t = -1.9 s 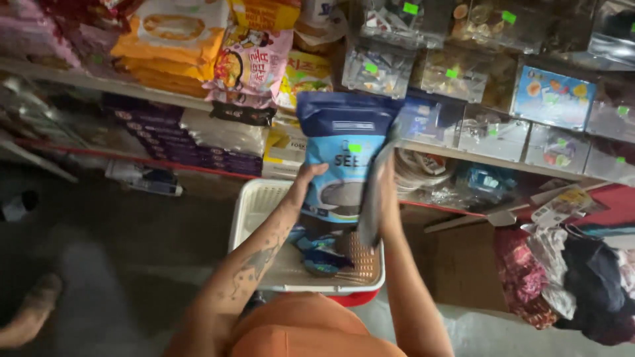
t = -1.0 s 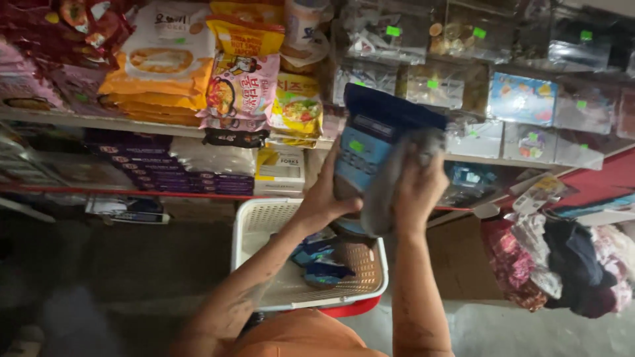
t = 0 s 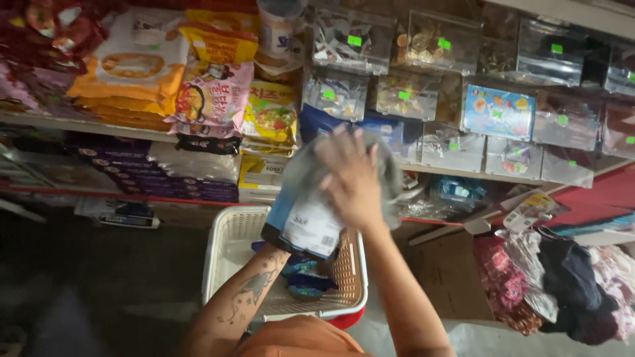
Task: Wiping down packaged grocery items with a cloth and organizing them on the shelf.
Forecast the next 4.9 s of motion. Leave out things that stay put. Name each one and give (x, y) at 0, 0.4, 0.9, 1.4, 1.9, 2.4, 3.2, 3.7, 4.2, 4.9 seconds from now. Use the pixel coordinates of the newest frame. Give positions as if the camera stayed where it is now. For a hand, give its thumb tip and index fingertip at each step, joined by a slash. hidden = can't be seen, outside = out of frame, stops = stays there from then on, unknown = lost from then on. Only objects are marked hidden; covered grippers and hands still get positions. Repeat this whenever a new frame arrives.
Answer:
blue chia seeds bag: (319, 183) (331, 173) (350, 174) (346, 182) (343, 186) (337, 172) (330, 184) (334, 184) (328, 179) (339, 178)
gray cloth: (342, 174) (311, 203) (334, 242) (356, 236) (405, 183) (330, 201) (348, 227) (363, 176) (325, 209) (360, 251)
left hand: (321, 199)/(328, 177) (327, 188)/(328, 171) (350, 194)/(305, 143) (320, 196)/(334, 182) (328, 209)/(328, 172) (321, 190)/(317, 165) (311, 193)/(312, 182) (318, 192)/(316, 177) (306, 179)/(314, 159) (308, 166)/(310, 154)
right hand: (322, 184)/(323, 150) (291, 242)/(291, 202) (368, 208)/(351, 196) (368, 202)/(367, 193) (408, 169)/(410, 159) (316, 225)/(314, 184) (369, 185)/(364, 175) (348, 198)/(371, 165) (307, 220)/(306, 191) (357, 226)/(360, 203)

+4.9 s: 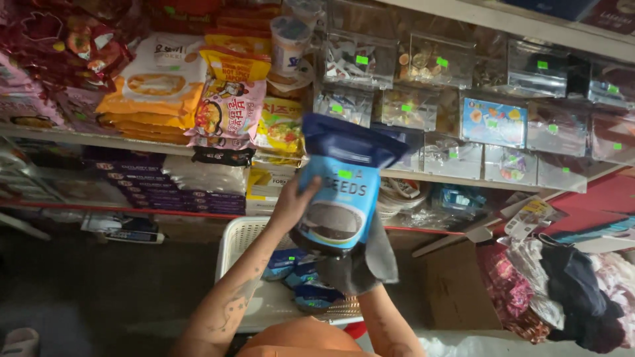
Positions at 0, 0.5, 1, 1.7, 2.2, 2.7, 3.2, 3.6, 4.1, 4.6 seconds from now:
blue chia seeds bag: (343, 188) (331, 196) (313, 192) (348, 186) (342, 197) (340, 190) (318, 167) (335, 182) (332, 190) (301, 186)
gray cloth: (365, 260) (315, 237) (315, 229) (346, 247) (371, 211) (349, 229) (328, 244) (347, 225) (331, 253) (324, 246)
left hand: (314, 177)/(315, 166) (317, 206)/(305, 168) (279, 192)/(314, 191) (329, 213)/(299, 160) (334, 219)/(325, 185) (334, 213)/(318, 177) (316, 180)/(308, 163) (325, 194)/(319, 176) (330, 211)/(311, 158) (285, 188)/(314, 184)
right hand: (362, 235)/(364, 214) (313, 234)/(317, 203) (302, 232)/(312, 186) (346, 236)/(355, 207) (374, 187)/(376, 185) (357, 195)/(361, 188) (329, 225)/(358, 197) (366, 191)/(359, 182) (337, 240)/(339, 222) (323, 221)/(334, 195)

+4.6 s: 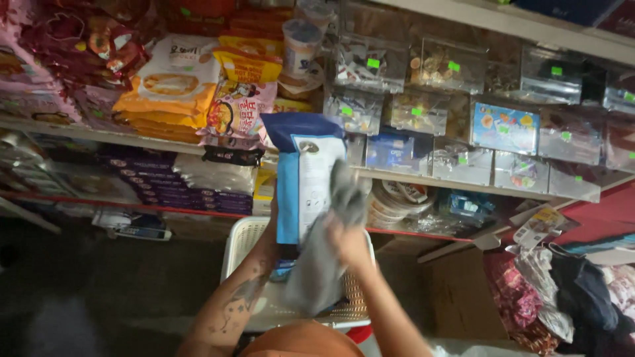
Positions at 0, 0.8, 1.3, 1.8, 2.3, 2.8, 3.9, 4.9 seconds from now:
blue chia seeds bag: (306, 183) (333, 171) (318, 182) (342, 192) (333, 183) (337, 181) outside outside
gray cloth: (327, 243) (349, 243) (400, 219) (329, 189) (323, 215) (356, 234) outside outside
left hand: (289, 184)/(319, 182) (332, 196)/(293, 150) (307, 185)/(310, 176) (330, 211)/(326, 180) (312, 183)/(314, 171) (313, 188)/(312, 167) outside outside
right hand: (327, 218)/(339, 193) (355, 229)/(349, 218) (401, 227)/(389, 216) (315, 197)/(323, 153) (310, 239)/(310, 204) (366, 193)/(364, 192) outside outside

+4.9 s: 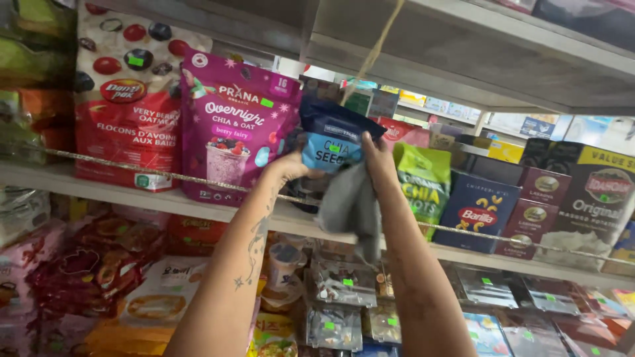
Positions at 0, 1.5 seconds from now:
blue chia seeds bag: (332, 154) (318, 146)
gray cloth: (351, 206) (317, 218)
left hand: (322, 174)/(323, 152) (297, 191)/(278, 169)
right hand: (367, 136)/(372, 135) (312, 202)/(321, 191)

